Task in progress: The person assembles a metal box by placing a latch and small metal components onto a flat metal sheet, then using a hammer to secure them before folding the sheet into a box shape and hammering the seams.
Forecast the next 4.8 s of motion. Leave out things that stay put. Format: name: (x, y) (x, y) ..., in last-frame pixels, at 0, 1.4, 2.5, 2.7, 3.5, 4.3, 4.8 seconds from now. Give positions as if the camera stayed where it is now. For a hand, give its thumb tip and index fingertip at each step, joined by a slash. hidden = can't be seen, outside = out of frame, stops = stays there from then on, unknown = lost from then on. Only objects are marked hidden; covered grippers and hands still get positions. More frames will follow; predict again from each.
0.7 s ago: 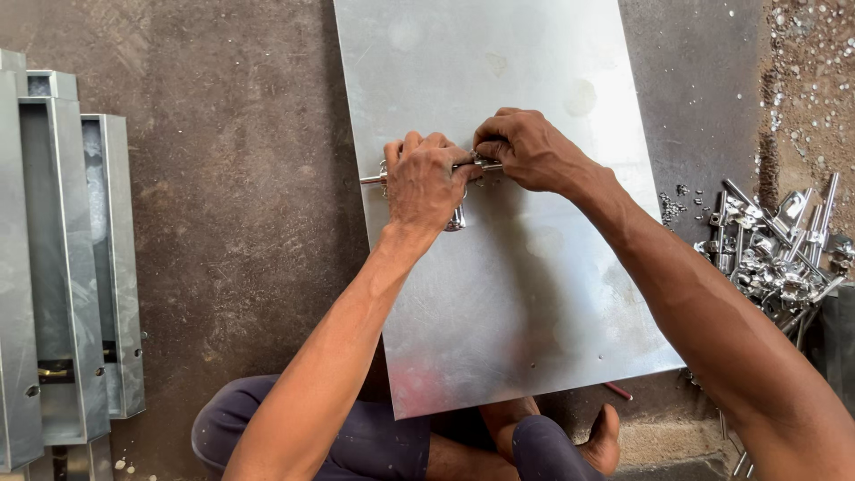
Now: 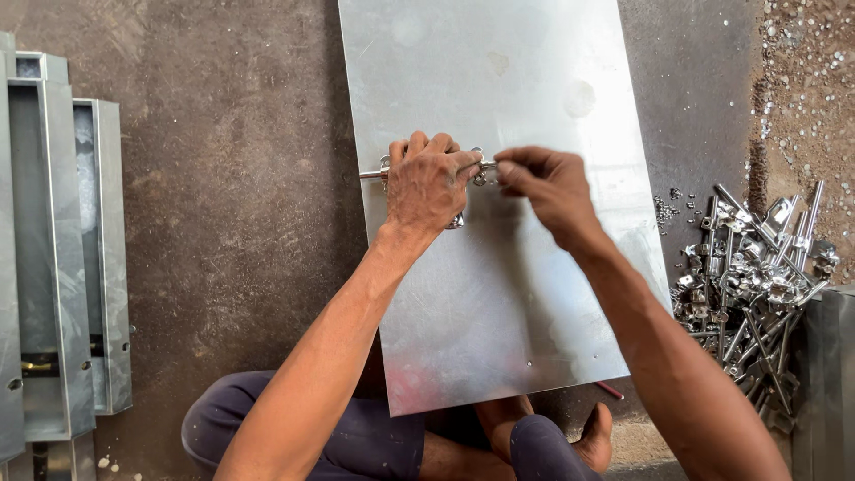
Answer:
galvanized metal panel with folded rim: (497, 194) (577, 203) (470, 177) (464, 171) (452, 131) (422, 185) (432, 163)
chrome sliding bolt latch: (448, 171) (583, 74) (548, 317) (545, 313) (514, 248) (503, 339) (501, 321)
wooden-handled ball-peen hammer: hidden outside outside outside outside (650, 324) (613, 328)
left hand: (476, 168)/(478, 159) (562, 331)/(519, 114) (487, 400)/(508, 385) (414, 248)/(429, 237) (412, 177)/(429, 165) (426, 242)/(444, 229) (420, 245)/(436, 231)
right hand: (503, 165)/(498, 157) (639, 91)/(631, 53) (514, 234)/(496, 223) (516, 237)/(500, 227) (460, 278)/(491, 212) (640, 334)/(647, 325) (635, 388)/(626, 377)

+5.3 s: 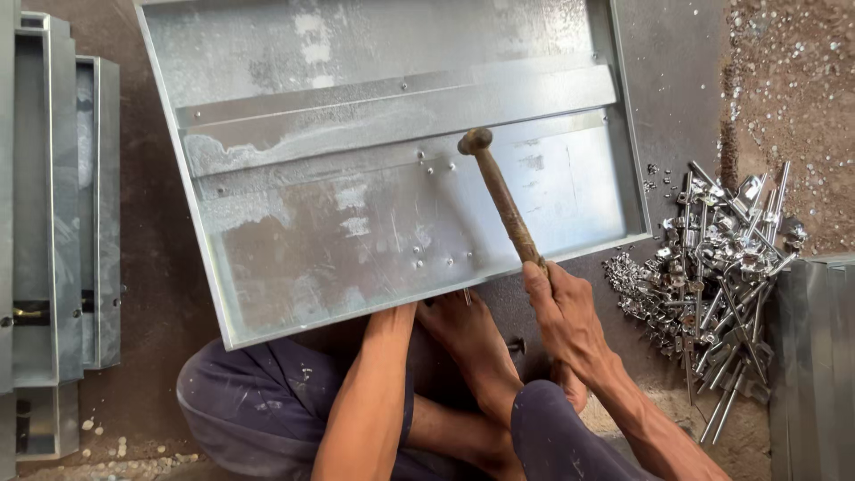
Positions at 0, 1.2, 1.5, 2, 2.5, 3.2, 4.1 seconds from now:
galvanized metal panel with folded rim: (398, 154) (445, 174) (448, 130) (462, 139) (462, 131) (469, 131) (469, 131)
chrome sliding bolt latch: (468, 297) (505, 309) (512, 279) (518, 283) (509, 288) stops
wooden-handled ball-peen hammer: (505, 207) (604, 188) (632, 147) (633, 153) (630, 167) (538, 231) (589, 364)
left hand: (394, 221)/(410, 208) (424, 214)/(441, 200) (435, 210)/(452, 196) (439, 208)/(456, 189) (480, 308)/(494, 286) (438, 277)/(497, 210) (453, 274)/(491, 220)
right hand: (532, 271)/(541, 303) (572, 273)/(595, 256) (585, 237)/(604, 230) (587, 237)/(607, 230) (575, 248)/(598, 242) (550, 263)/(550, 287) (592, 364)/(590, 364)

